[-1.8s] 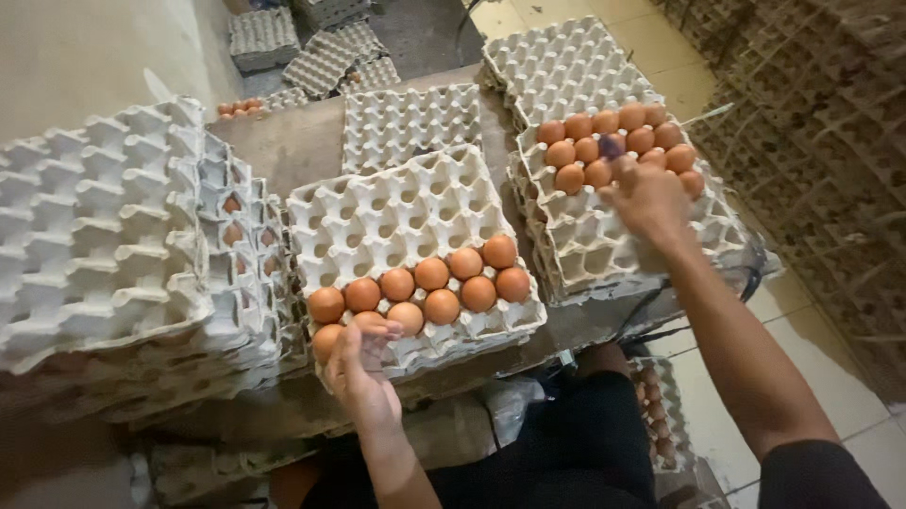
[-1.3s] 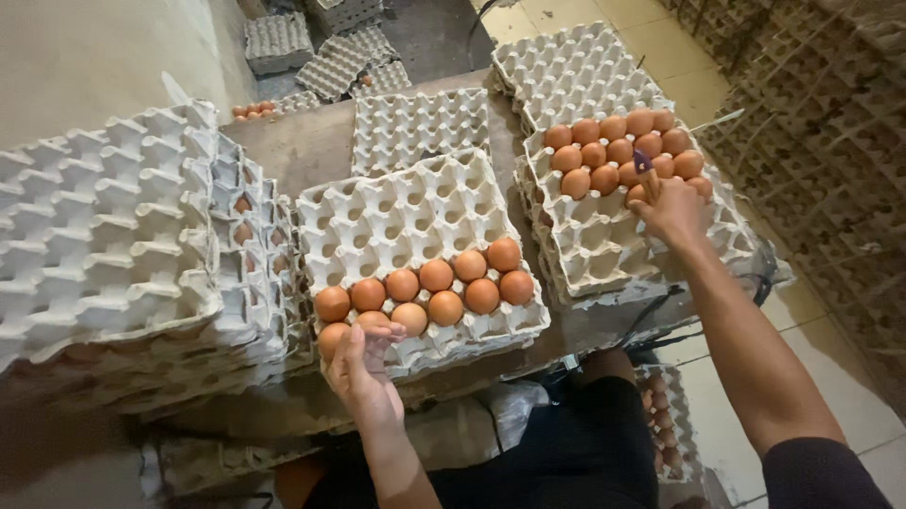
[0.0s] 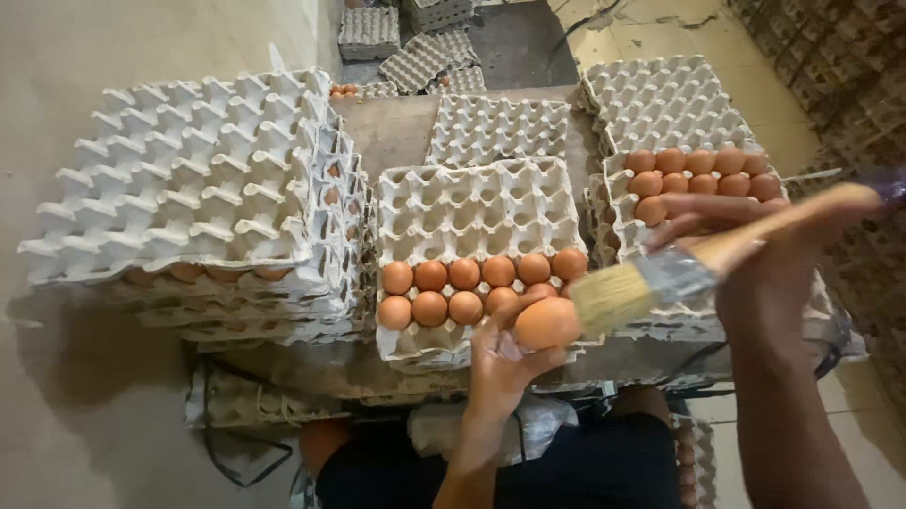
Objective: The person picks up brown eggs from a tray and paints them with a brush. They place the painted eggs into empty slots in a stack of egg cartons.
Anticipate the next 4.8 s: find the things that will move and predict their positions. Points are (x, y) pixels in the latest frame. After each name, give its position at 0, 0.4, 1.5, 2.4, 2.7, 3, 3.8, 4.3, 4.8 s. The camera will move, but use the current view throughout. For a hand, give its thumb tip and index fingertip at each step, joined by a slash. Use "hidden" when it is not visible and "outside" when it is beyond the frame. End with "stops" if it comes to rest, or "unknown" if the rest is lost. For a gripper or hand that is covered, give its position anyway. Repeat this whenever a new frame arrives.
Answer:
wooden paintbrush with purple tip: (729, 250) (737, 268) (725, 240) (655, 269) (608, 341) (615, 313) (567, 216) (725, 190) (763, 226)
brown egg: (546, 324) (548, 335) (555, 339) (544, 319) (540, 310) (563, 297) (560, 233) stops
left hand: (564, 359)/(544, 300) (563, 374)/(551, 313) (580, 375)/(554, 321) (547, 340)/(541, 304) (519, 322)/(523, 298) (537, 328)/(540, 314) (455, 311)/(478, 303) stops
right hand: (836, 245)/(659, 235) (774, 248)/(705, 240) (673, 222)/(676, 270) (620, 266)/(627, 294) (557, 351)/(568, 303) (567, 332)/(615, 342) (553, 247)/(577, 231) (714, 196)/(698, 199) (731, 245)/(763, 251)

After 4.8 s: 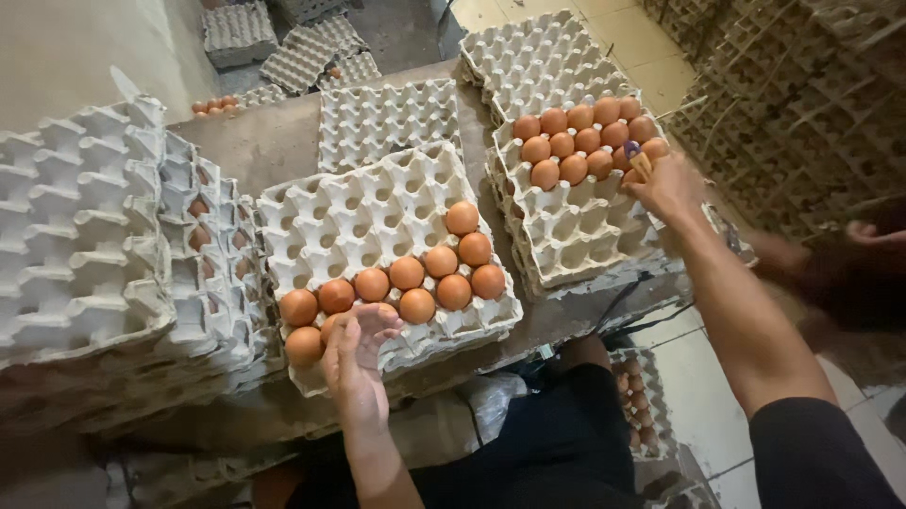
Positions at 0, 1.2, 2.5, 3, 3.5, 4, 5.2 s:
wooden paintbrush with purple tip: (643, 167) (564, 222) (549, 287) (531, 293) (495, 306) (424, 209) (676, 139)
brown egg: (633, 180) (386, 336) (431, 344) (412, 341) (425, 310) (421, 226) (423, 231)
left hand: (357, 330)/(381, 320) (449, 344)/(417, 304) (442, 352)/(432, 315) (393, 343)/(426, 314) (406, 333)/(449, 292) (333, 341)/(348, 303) (330, 341)/(357, 319)
right hand: (619, 191)/(648, 190) (523, 223)/(542, 236) (519, 249)/(519, 289) (489, 323)/(471, 286) (468, 329)/(433, 286) (433, 243)/(428, 221) (651, 166)/(681, 168)

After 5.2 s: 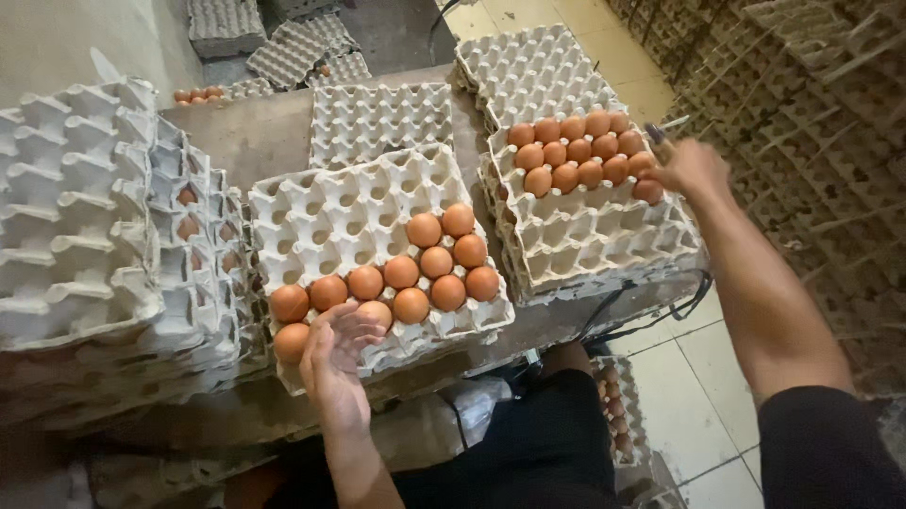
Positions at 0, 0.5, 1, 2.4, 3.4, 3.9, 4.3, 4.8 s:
wooden paintbrush with purple tip: (665, 153) (661, 178) (502, 321) (562, 263) (494, 345) (419, 249) (421, 209) (423, 217)
brown egg: (648, 189) (648, 181) (450, 301) (416, 338) (430, 323) (384, 253) (387, 232) (390, 236)
left hand: (329, 335)/(355, 315) (343, 335)/(366, 315) (423, 317)/(454, 294) (455, 352)/(415, 317) (411, 338)/(429, 310) (393, 338)/(411, 321) (279, 362)/(307, 333) (284, 356)/(314, 335)
right hand: (642, 177)/(669, 181) (629, 198)/(648, 201) (477, 318)/(451, 278) (530, 247)/(512, 252) (456, 375)/(455, 310) (407, 293)/(389, 233) (393, 249)/(399, 236) (387, 252)/(408, 228)

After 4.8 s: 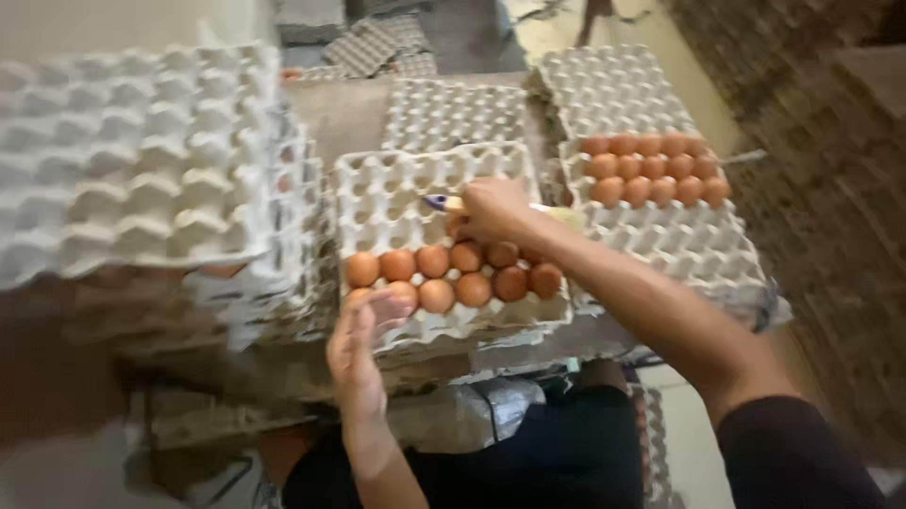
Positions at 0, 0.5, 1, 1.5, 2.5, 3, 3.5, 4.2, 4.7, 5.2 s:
wooden paintbrush with purple tip: (495, 211) (594, 147) (733, 196) (687, 191) (650, 245) (646, 236) (638, 276) (529, 347) (468, 186) (451, 207)
brown egg: (715, 189) (715, 189) (714, 189) (640, 155) (459, 304) (483, 316) (484, 322) (473, 305) (444, 210) (423, 226)
left hand: (365, 315)/(391, 302) (373, 310)/(395, 299) (374, 309)/(393, 295) (412, 301)/(433, 292) (468, 333)/(450, 290) (511, 345)/(474, 301) (505, 342)/(476, 304) (459, 317)/(455, 286) (374, 313)/(393, 286) (325, 332)/(351, 306)
right hand: (456, 239)/(478, 220) (583, 177)/(597, 176) (701, 191)/(704, 200) (649, 169)/(658, 166) (668, 225)/(636, 221) (600, 238)/(587, 233) (606, 275)/(581, 273) (486, 365)/(486, 304) (456, 238)/(452, 201) (418, 248)/(439, 220)

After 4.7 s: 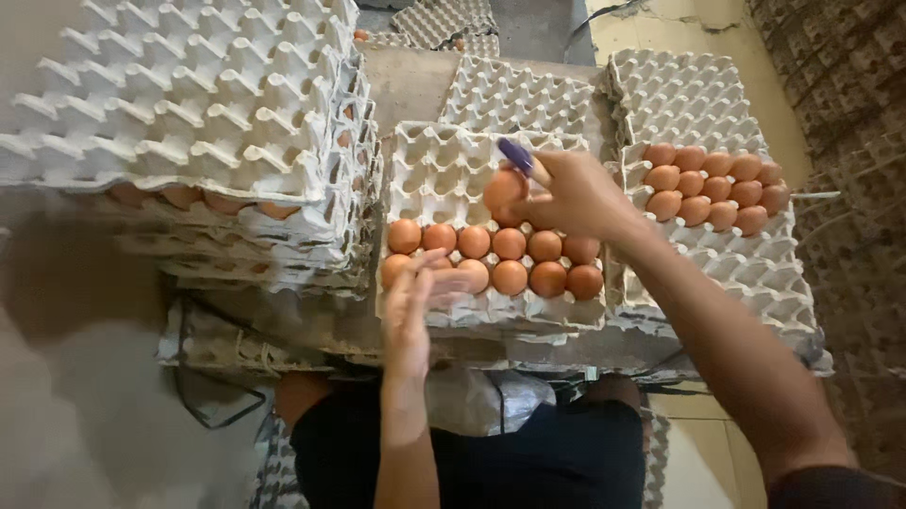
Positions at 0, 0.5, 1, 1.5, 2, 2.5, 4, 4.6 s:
wooden paintbrush with purple tip: (538, 171) (509, 190) (518, 177) (786, 204) (784, 217) (683, 277) (725, 253) (698, 266)
brown egg: (505, 191) (476, 205) stops
brown egg: (752, 219) (752, 219) (752, 219) (752, 219) (757, 222) (633, 265) (533, 304) (550, 311)
left hand: (424, 278)/(444, 256) (373, 286)/(400, 267) (381, 283)/(405, 270) (390, 277)/(412, 266) (406, 281)/(428, 271) (530, 301)/(535, 280) (565, 332)/(549, 279) (581, 342)/(553, 286)
right hand: (516, 220)/(518, 183) (470, 225)/(494, 201) (472, 206)/(505, 201) (750, 236)/(765, 231) (748, 232)/(761, 217) (645, 294)/(642, 261) (725, 226)/(690, 232) (675, 232)/(660, 241)

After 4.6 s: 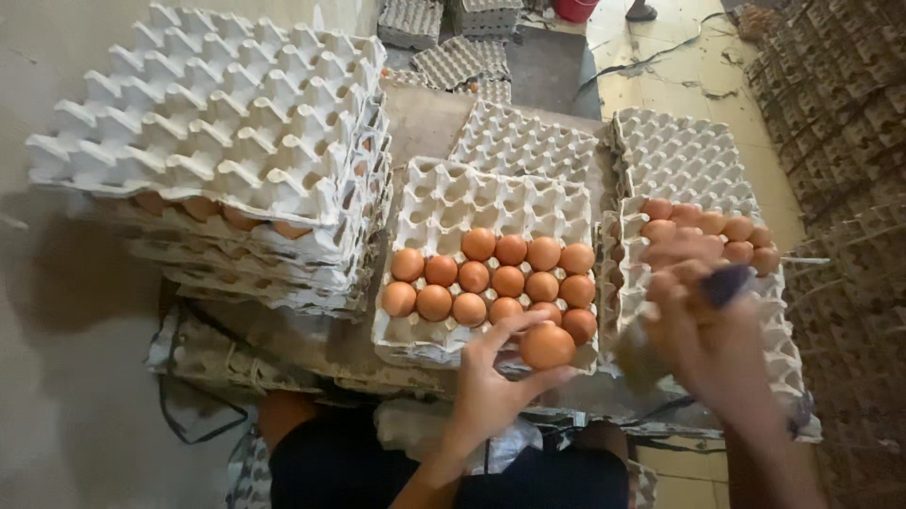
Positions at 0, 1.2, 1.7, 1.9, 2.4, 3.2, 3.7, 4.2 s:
wooden paintbrush with purple tip: (687, 314) (492, 219) (487, 229) (481, 216) (742, 243) (756, 258) (630, 348) (653, 366)
brown egg: (546, 346) (452, 227) (446, 234) stops
brown egg: (722, 267) (722, 267) (722, 267) (722, 267) (722, 263) (732, 263) (589, 315) (498, 330)
left hand: (574, 379)/(550, 323) (346, 309)/(375, 301) (391, 296)/(387, 290) (415, 294)/(400, 282) (408, 290)/(394, 282) (408, 293)/(391, 280) (516, 325)/(529, 308) (503, 354)/(482, 314)
right hand: (666, 280)/(653, 288) (463, 241)/(468, 241) (449, 240)/(467, 236) (440, 245)/(469, 229) (714, 263)/(735, 266) (716, 274)/(731, 283) (581, 356)/(600, 309) (661, 341)/(619, 310)

